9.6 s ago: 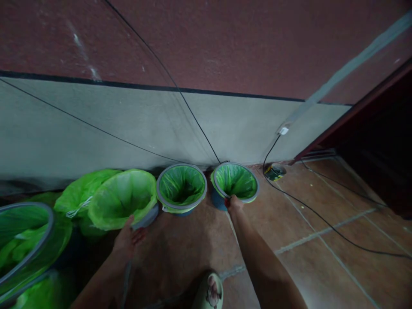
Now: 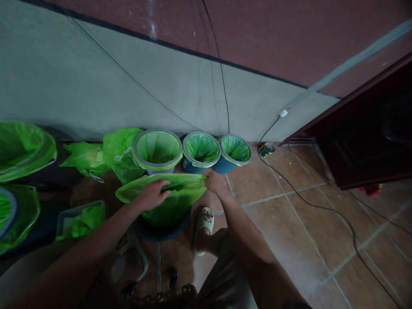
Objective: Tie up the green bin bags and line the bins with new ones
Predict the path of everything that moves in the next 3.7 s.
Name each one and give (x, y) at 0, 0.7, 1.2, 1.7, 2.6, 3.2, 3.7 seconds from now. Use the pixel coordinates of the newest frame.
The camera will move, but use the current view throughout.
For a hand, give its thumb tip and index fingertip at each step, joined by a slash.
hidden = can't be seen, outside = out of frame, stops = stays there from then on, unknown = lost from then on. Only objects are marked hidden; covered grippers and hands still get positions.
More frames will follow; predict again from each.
green drawstring bin bag: (164, 199) (163, 200) (162, 199) (162, 198) (163, 198) (169, 202) (175, 206)
left hand: (167, 191)/(168, 183) (182, 201)/(178, 206) (177, 194)/(175, 203) (179, 196)/(176, 205) (156, 174)/(157, 175) (165, 159)/(166, 157) (187, 180)/(188, 183)
right hand: (206, 181)/(205, 182) (205, 180)/(202, 180) (184, 195)/(180, 198) (179, 199)/(176, 202) (177, 192)/(175, 195) (190, 162)/(190, 165) (194, 162)/(197, 170)

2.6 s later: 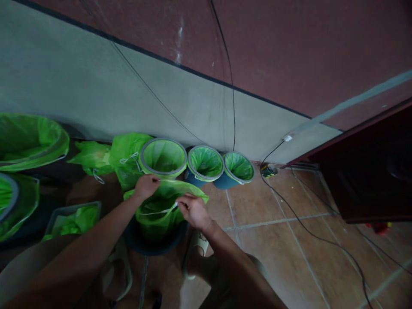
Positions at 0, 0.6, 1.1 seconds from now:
green drawstring bin bag: (162, 209) (170, 215) (175, 219)
left hand: (159, 182)/(160, 184) (174, 170)/(175, 169) (190, 194)/(191, 197)
right hand: (178, 204)/(175, 207) (197, 177)/(195, 179) (200, 177)/(201, 184)

